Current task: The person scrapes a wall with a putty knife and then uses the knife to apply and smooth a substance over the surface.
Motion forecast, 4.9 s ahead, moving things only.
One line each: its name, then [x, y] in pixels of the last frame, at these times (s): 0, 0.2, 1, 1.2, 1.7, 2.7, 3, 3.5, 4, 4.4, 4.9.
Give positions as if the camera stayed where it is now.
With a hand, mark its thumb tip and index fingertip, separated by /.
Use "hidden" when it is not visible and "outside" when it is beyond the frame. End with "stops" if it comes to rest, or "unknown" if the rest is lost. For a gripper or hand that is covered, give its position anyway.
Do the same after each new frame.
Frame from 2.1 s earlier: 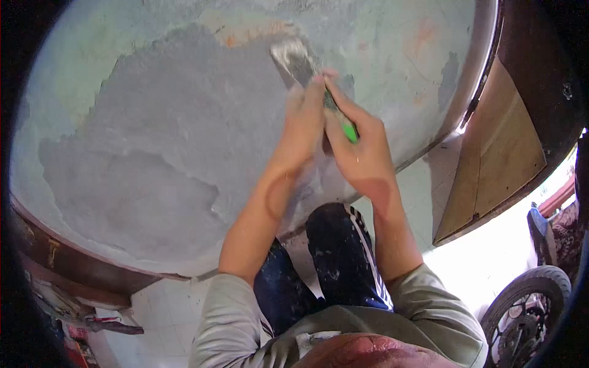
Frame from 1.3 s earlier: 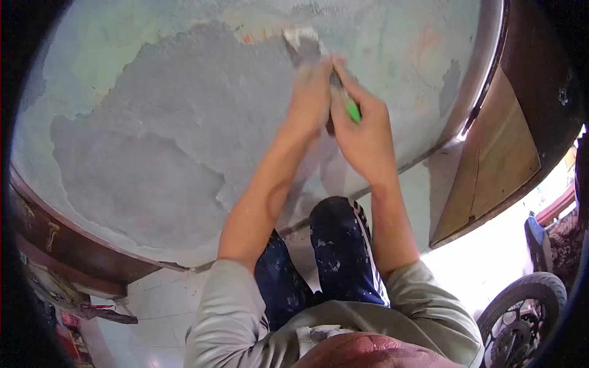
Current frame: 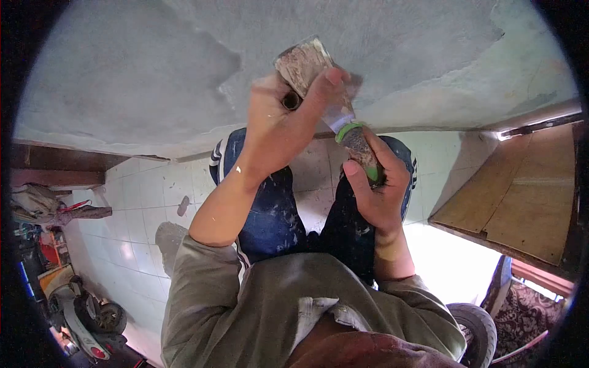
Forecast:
scraper with dark hollow-ended handle: [291, 100] [280, 97] [290, 109] [289, 111] [293, 121] [295, 120] [301, 120] [325, 129] [301, 127] [279, 107] [288, 113]
left hand: [337, 74]/[340, 77] [324, 67]/[332, 74] [339, 107]/[336, 106] [339, 105]/[331, 108] [333, 133]/[319, 116] [327, 125]/[335, 100] [331, 120]/[347, 98] [314, 112]/[339, 100] [338, 129]/[341, 108] [323, 76]/[317, 82] [335, 95]/[328, 97]

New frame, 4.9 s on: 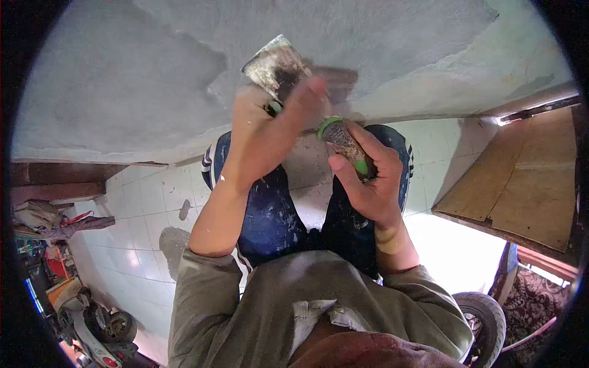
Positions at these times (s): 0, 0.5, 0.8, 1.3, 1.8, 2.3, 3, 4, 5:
putty knife with green and black handle: [316, 108] [316, 110] [314, 109] [314, 107] [312, 109] [304, 111] [300, 125] [321, 117] hidden
scraper with dark hollow-ended handle: [273, 109] [279, 113] [282, 116] [279, 114] [282, 121] [283, 140] [285, 146] [298, 139] hidden
left hand: [321, 86]/[314, 89] [309, 87]/[305, 96] [332, 105]/[318, 107] [329, 113]/[328, 97] [333, 107]/[332, 112] [255, 46]/[302, 68] [259, 49]/[295, 77] [270, 51]/[318, 73] unknown
right hand: [329, 162]/[341, 122] [333, 160]/[346, 115] [332, 162]/[343, 121] [333, 161]/[344, 120] [331, 163]/[341, 124] [330, 166]/[337, 130] [322, 174]/[328, 121] [326, 162]/[335, 141] [491, 61]/outside

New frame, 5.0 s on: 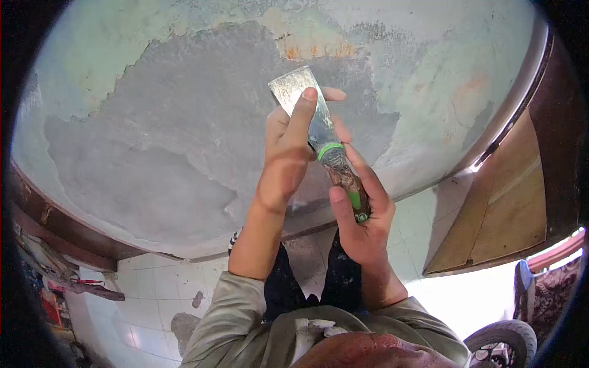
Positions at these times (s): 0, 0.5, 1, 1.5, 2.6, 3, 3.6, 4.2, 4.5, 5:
putty knife with green and black handle: [322, 138] [326, 137] [321, 138] [313, 130] [299, 119] [299, 114] [296, 115] [287, 103] [283, 98] [302, 170]
left hand: [310, 86]/[337, 98] [312, 85]/[343, 99] [307, 90]/[342, 105] [289, 75]/[334, 95] [281, 74]/[308, 92] [280, 56]/[303, 76] [273, 49]/[299, 68] [262, 45]/[289, 62] [260, 37]/[287, 55] [295, 147]/[308, 158]
right hand: [335, 190]/[345, 148] [335, 180]/[346, 139] [331, 176]/[341, 139] [321, 171]/[334, 127] [306, 171]/[318, 128] [302, 159]/[318, 113] [302, 162]/[318, 113] [289, 153]/[307, 97] [284, 143]/[300, 93] [309, 224]/[314, 192]

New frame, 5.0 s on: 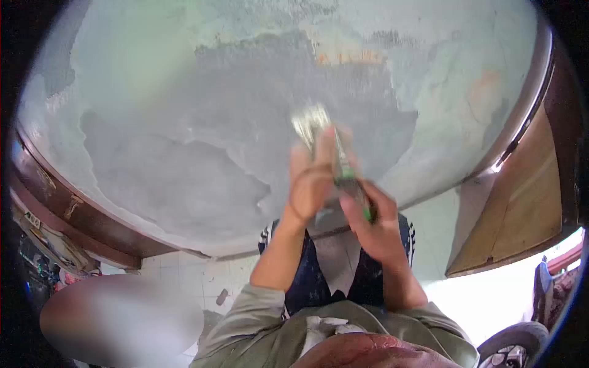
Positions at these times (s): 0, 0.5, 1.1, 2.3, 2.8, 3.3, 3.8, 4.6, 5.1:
putty knife with green and black handle: [337, 161] [378, 206] [380, 206] [366, 144] [364, 134] [358, 128] [361, 127] [338, 119] [350, 126]
scraper with dark hollow-ended handle: hidden [183, 201] [262, 290] [280, 151] hidden hidden hidden hidden hidden
left hand: [331, 140]/[341, 150] [204, 156]/[188, 146] [279, 270]/[272, 277] [349, 152]/[376, 131] [368, 123]/[380, 102] [368, 128]/[370, 113] [367, 120]/[368, 114] [354, 123]/[347, 121] [363, 126]/[359, 123]
right hand: [343, 210]/[346, 182] [374, 232]/[381, 225] [377, 227]/[384, 219] [376, 189]/[392, 159] [365, 175]/[382, 138] [369, 170]/[378, 133] [373, 165]/[379, 129] [352, 168]/[359, 132] [357, 168]/[366, 128]

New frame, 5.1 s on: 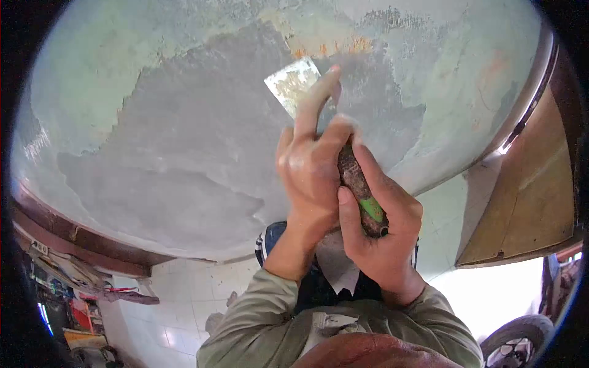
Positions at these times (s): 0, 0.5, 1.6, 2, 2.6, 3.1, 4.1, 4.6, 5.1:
putty knife with green and black handle: [337, 140] [340, 140] [336, 144] [324, 115] [334, 142] [337, 137] [328, 114] [331, 128] [331, 131]
left hand: [354, 136]/[349, 133] [362, 132]/[353, 123] [353, 134]/[345, 121] [343, 113]/[337, 105] [345, 138]/[346, 124] [350, 130]/[347, 116] [345, 109]/[343, 102] [341, 114]/[341, 106] [336, 105]/[332, 100]
right hand: [348, 193]/[358, 144] [348, 191]/[358, 141] [343, 183]/[351, 136] [341, 175]/[344, 127] [347, 181]/[350, 134] [350, 175]/[353, 128] [341, 169]/[346, 121] [346, 173]/[349, 123] [342, 175]/[345, 126]

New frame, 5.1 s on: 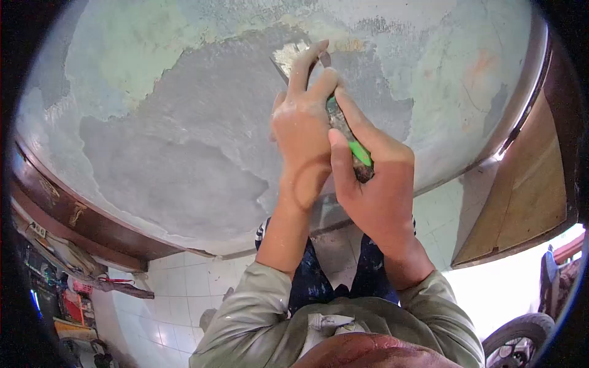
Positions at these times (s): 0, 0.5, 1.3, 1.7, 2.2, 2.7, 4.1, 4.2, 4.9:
putty knife with green and black handle: [330, 103] [324, 85] [321, 92] [328, 115] [321, 203] [336, 204] [349, 188] [348, 186] [386, 120]
scraper with dark hollow-ended handle: [273, 137] [271, 126] [268, 138] [268, 151] [301, 212] [300, 186] [289, 196] [286, 197] hidden
left hand: [335, 87]/[332, 83] [330, 76]/[331, 67] [323, 73]/[324, 71] [325, 110]/[328, 94] [293, 175]/[285, 165] [309, 182]/[301, 168] [308, 178]/[297, 169] [302, 179]/[295, 173] [355, 137]/[380, 105]
right hand: [338, 133]/[341, 97] [331, 118]/[334, 81] [321, 121]/[329, 80] [330, 146]/[339, 104] [333, 220]/[332, 192] [353, 225]/[351, 196] [364, 209]/[369, 185] [364, 208]/[367, 183] [394, 160]/[401, 131]

